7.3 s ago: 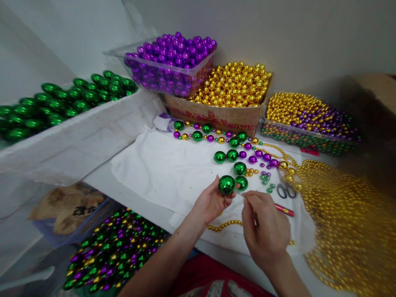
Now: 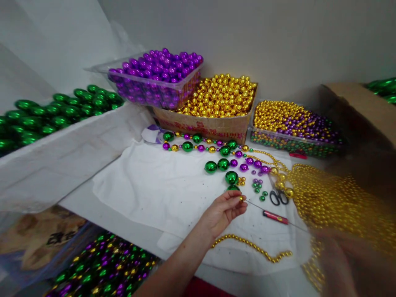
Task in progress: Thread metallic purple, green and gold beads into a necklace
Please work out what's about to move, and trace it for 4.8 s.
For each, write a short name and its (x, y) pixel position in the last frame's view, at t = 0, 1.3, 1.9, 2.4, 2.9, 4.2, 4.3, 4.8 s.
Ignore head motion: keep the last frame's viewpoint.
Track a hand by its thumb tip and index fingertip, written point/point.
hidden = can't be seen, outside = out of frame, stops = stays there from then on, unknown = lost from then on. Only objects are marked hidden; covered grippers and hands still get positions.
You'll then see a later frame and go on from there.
long beading needle: hidden (255, 197) (273, 196) (291, 195) (273, 210) (258, 212) (259, 210) (248, 213)
small gold bead: (241, 199) hidden (237, 207) stops
medium purple bead: (233, 163) (233, 163) (237, 165) (240, 165) (233, 192) (227, 190) (229, 191) (229, 193)
left hand: (240, 201)/(239, 195) (267, 209)/(272, 214) (239, 166)/(240, 164) (243, 166)/(244, 161) (228, 189)/(236, 185) (223, 187)/(230, 184) (224, 188)/(232, 186) (225, 191)/(234, 190)

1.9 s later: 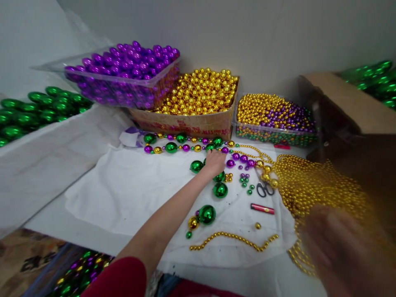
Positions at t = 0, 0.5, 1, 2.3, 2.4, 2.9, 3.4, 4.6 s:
long beading needle: (255, 191) (271, 189) (255, 205) (241, 210) (241, 207) (229, 212) (227, 212) (225, 214)
medium purple bead: (220, 162) (223, 163) (218, 191) (210, 190) (213, 191) (213, 193) (215, 195) (216, 199)
left hand: (225, 163)/(226, 161) (225, 164)/(226, 159) (212, 189)/(220, 184) (206, 188)/(214, 184) (208, 189)/(216, 185) (210, 191)/(218, 189) (212, 193)/(218, 192) (214, 197)/(220, 195)
right hand: (326, 219)/(321, 222) (286, 203)/(289, 206) (288, 231)/(287, 230) (262, 229)/(264, 229) (266, 223)/(267, 224) (246, 242)/(239, 226) (243, 233)/(238, 220) (239, 230)/(231, 216)

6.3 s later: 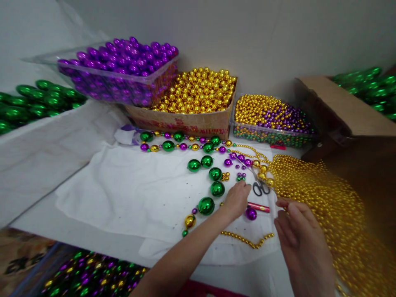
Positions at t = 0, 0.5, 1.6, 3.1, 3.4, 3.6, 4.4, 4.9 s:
long beading needle: (257, 183) (254, 202) (250, 203) (243, 202) (225, 188) (233, 190) (278, 188) (252, 204)
small green bead: (234, 190) (224, 187) (219, 188) (225, 191) (243, 205) (244, 208) (250, 224) (250, 224)
medium gold bead: (270, 181) (270, 181) (270, 181) (270, 181) (270, 181) (270, 181) (265, 177) (219, 183)
left hand: (245, 193)/(252, 194) (222, 189)/(225, 185) (217, 189)/(218, 187) (223, 193)/(223, 187) (240, 199)/(242, 200) (250, 200)/(250, 204) (267, 181)/(265, 178) (215, 182)/(223, 180)
right hand: (290, 206)/(286, 206) (290, 213)/(294, 220) (286, 217)/(287, 221) (271, 218)/(269, 219) (250, 219)/(248, 204) (252, 215)/(248, 207) (309, 219)/(305, 218) (295, 216)/(293, 221)

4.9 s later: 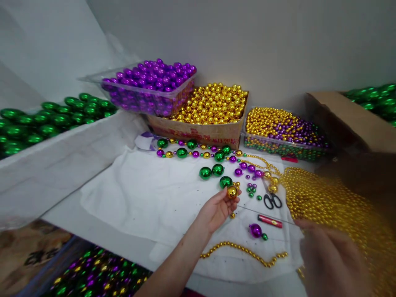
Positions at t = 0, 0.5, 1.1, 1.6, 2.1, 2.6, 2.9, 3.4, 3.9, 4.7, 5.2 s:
long beading needle: (266, 214) (254, 213) (248, 215) (249, 218) (250, 218) (245, 210) (231, 191) (248, 202) (269, 191) hidden hidden
medium gold bead: (232, 191) (230, 197) (235, 202) (237, 206) (238, 207) (238, 204) (248, 208) (268, 236) stops
left hand: (228, 190)/(236, 188) (227, 194)/(233, 194) (231, 198)/(236, 199) (232, 202)/(239, 203) (233, 203)/(238, 204) (233, 202)/(239, 202) (241, 199)/(246, 200) (252, 205)/(258, 208) (231, 192)/(233, 190) (255, 211)/(257, 212) (251, 204)/(254, 204)
right hand: (313, 230)/(311, 235) (291, 239)/(288, 233) (264, 241)/(257, 236) (261, 240)/(256, 235) (262, 236)/(259, 236) (254, 229)/(249, 226) (258, 226)/(254, 222) (262, 223)/(259, 222) (298, 211)/(294, 211) (328, 225)/(320, 220) unknown

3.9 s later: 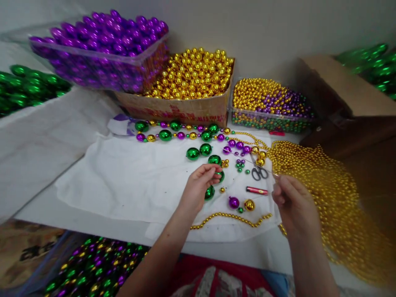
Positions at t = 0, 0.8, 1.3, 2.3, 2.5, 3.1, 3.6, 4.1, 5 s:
long beading needle: (254, 163) hidden hidden (261, 178) (256, 180) (252, 182) (248, 183) (233, 174) (246, 148)
small purple bead: hidden hidden hidden (228, 169) (230, 171) (231, 173) (231, 173) (243, 182) (254, 200)
left hand: (216, 169)/(219, 167) (242, 184)/(244, 184) (238, 178)/(241, 178) (227, 170)/(227, 165) (227, 173)/(226, 168) (229, 175)/(227, 169) (230, 175)/(228, 169) (239, 173)/(241, 177) (243, 178)/(246, 171)
right hand: (280, 178)/(277, 179) (306, 187)/(300, 183) unknown

